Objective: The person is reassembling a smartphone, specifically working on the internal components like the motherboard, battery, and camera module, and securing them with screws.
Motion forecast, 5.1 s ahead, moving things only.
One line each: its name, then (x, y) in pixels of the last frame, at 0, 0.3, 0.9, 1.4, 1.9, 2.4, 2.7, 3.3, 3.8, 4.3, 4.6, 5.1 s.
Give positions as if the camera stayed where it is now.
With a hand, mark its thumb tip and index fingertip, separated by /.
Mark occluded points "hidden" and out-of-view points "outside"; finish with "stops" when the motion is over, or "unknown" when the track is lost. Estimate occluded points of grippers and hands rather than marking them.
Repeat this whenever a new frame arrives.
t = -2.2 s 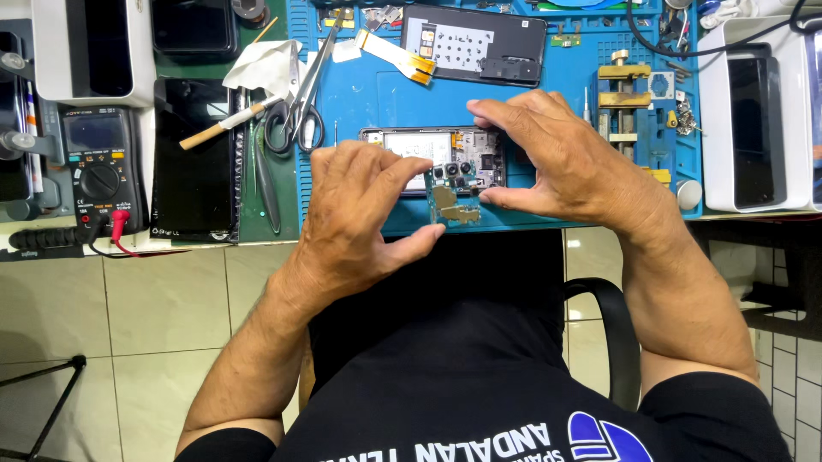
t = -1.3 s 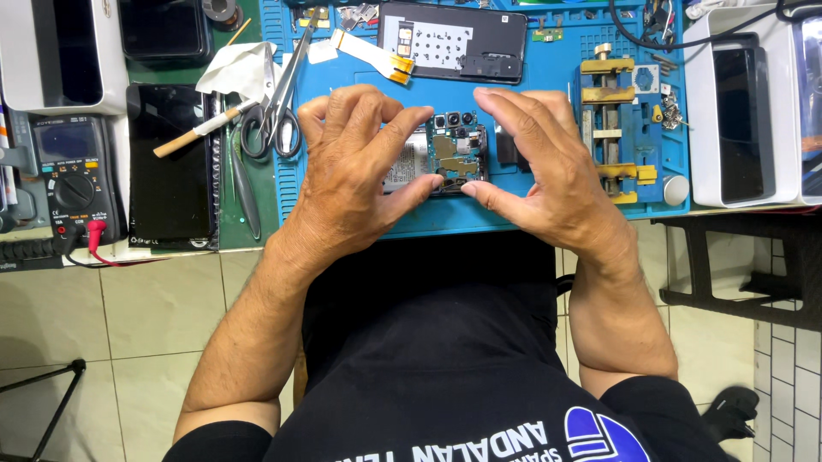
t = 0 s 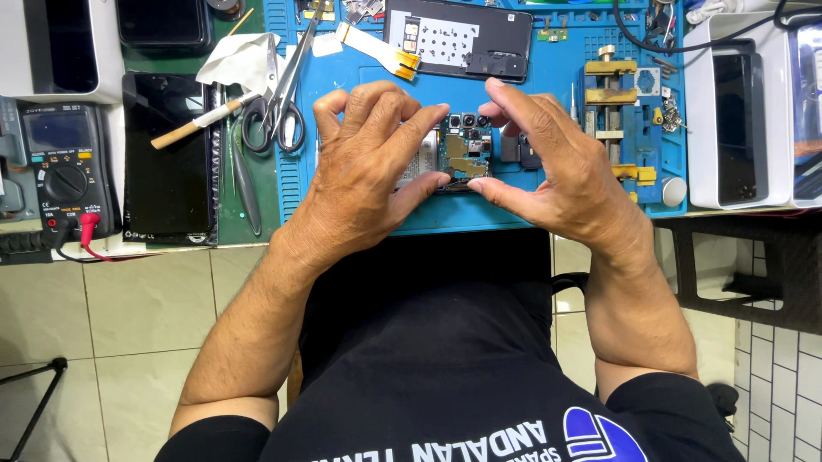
left hand: (447, 177)/(442, 109) (449, 180)/(437, 101) (403, 154)/(397, 119) (404, 158)/(397, 128) (417, 166)/(408, 137) (419, 166)/(410, 138) (418, 165)/(409, 140) (417, 169)/(410, 142) (416, 167)/(412, 143) (420, 169)/(415, 145) (421, 170)/(418, 143) (434, 177)/(427, 134)
right hand: (468, 181)/(495, 90) (480, 175)/(507, 85) (485, 184)/(507, 87) (486, 179)/(505, 88) (486, 184)/(508, 96) (486, 184)/(506, 101) (481, 186)/(502, 103) (483, 186)/(508, 100) (484, 187)/(510, 92) (479, 188)/(502, 96) stops

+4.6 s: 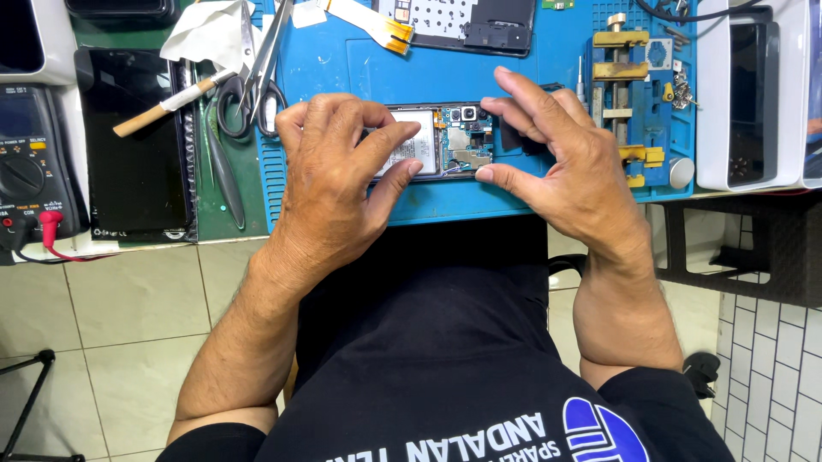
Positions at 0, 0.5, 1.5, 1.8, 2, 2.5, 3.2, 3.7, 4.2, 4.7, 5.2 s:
left hand: (417, 156)/(413, 127) (430, 163)/(422, 117) (444, 167)/(435, 109) (449, 170)/(440, 112) (449, 162)/(445, 117) (449, 159)/(448, 115) (446, 160)/(447, 117) (432, 170)/(456, 146) (440, 172)/(452, 144) (446, 170)/(456, 140) (453, 174)/(456, 141)
right hand: (476, 174)/(502, 70) (475, 174)/(502, 68) (475, 178)/(505, 67) (474, 177)/(511, 60) (475, 178)/(512, 58) (471, 185)/(511, 48) (530, 143)/(513, 124) (523, 151)/(483, 153) (524, 149)/(481, 152) (527, 138)/(486, 134) (528, 132)/(485, 127)

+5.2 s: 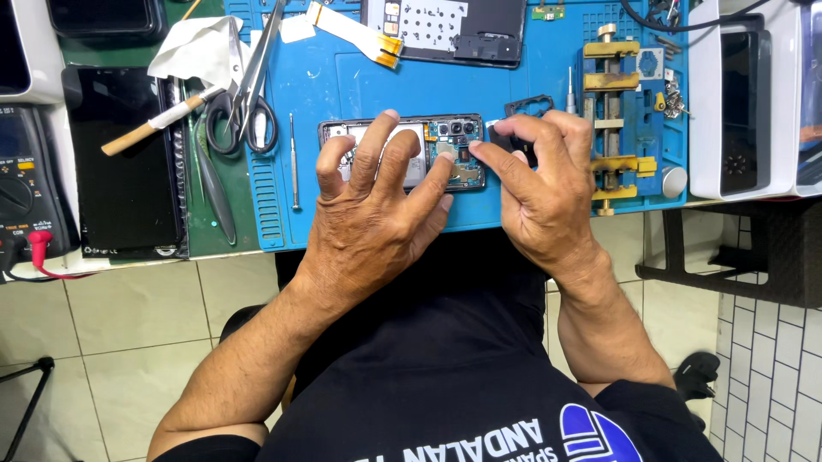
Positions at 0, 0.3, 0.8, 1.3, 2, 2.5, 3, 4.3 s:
left hand: (444, 187)/(446, 156) (449, 189)/(446, 155) (451, 189)/(444, 154) (458, 193)/(444, 158) (461, 196)/(445, 159) (442, 182)/(444, 152) (446, 179)/(438, 150) (431, 168)/(435, 109)
right hand: (518, 147)/(475, 141) (519, 148)/(478, 139) (527, 151)/(478, 146) (532, 163)/(476, 159) (553, 173)/(500, 175) (539, 183)/(480, 172) (526, 172)/(491, 173) (488, 174)/(486, 166)

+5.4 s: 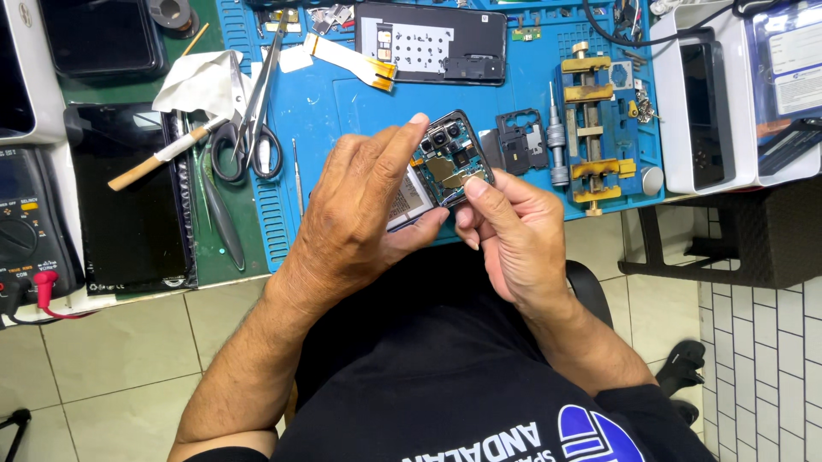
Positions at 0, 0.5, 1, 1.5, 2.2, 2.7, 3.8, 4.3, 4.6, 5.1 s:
open smartphone frame with battery: (405, 189) (404, 188) (406, 186) (404, 188) (403, 190) (393, 175) (394, 163) stops
left hand: (447, 203)/(418, 124) (449, 204)/(431, 147) (448, 212)/(439, 162) (448, 209)/(436, 165) (445, 211)/(434, 166) (420, 205)/(418, 156) (440, 201)/(430, 152) (444, 190)/(429, 152) stops
right hand: (470, 183)/(461, 194) (473, 181)/(464, 196) (476, 176)/(468, 193) (476, 178)/(463, 191) (474, 178)/(461, 187) (475, 175)/(462, 180) (494, 142)/(458, 142) stops

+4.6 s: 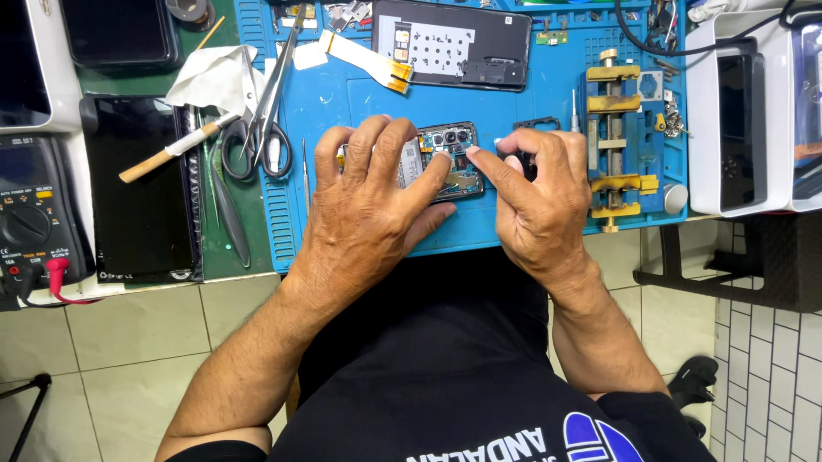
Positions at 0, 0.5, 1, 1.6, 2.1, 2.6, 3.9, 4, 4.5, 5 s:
right hand: (513, 155)/(471, 146) (511, 156)/(470, 148) (526, 155)/(471, 150) (521, 170)/(469, 172) (518, 173)/(466, 173) (512, 173)/(463, 170) (453, 112)/(452, 109) (451, 120)/(453, 119) (453, 126)/(455, 124) (446, 125)/(454, 122)

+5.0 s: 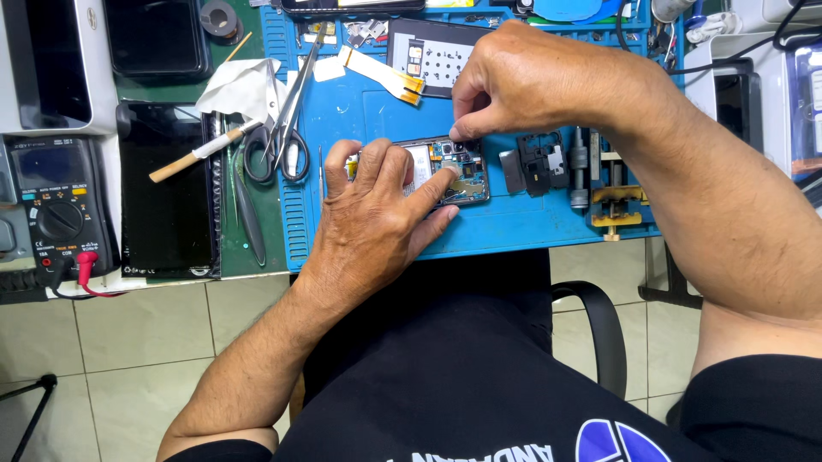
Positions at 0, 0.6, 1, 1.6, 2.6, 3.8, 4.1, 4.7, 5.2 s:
thin silver screwdriver: (321, 185) (321, 185) (321, 185) (321, 185) (321, 185) (321, 187) (323, 186) (411, 263) (513, 216)
left hand: (454, 205)/(448, 169) (456, 206)/(445, 169) (456, 206)/(446, 169) (455, 203)/(451, 167) (439, 215)/(430, 205) (304, 218)/(314, 239) (313, 220)/(319, 229) (398, 279)/(379, 300) (291, 115)/(267, 118)
right hand: (456, 135)/(464, 132) (494, 147)/(479, 134) (499, 160)/(486, 149) (474, 184)/(454, 166) (493, 194)/(481, 184) (477, 209)/(465, 199) (439, 236)/(424, 227) (421, 257)/(399, 246) (496, 209)/(497, 193)

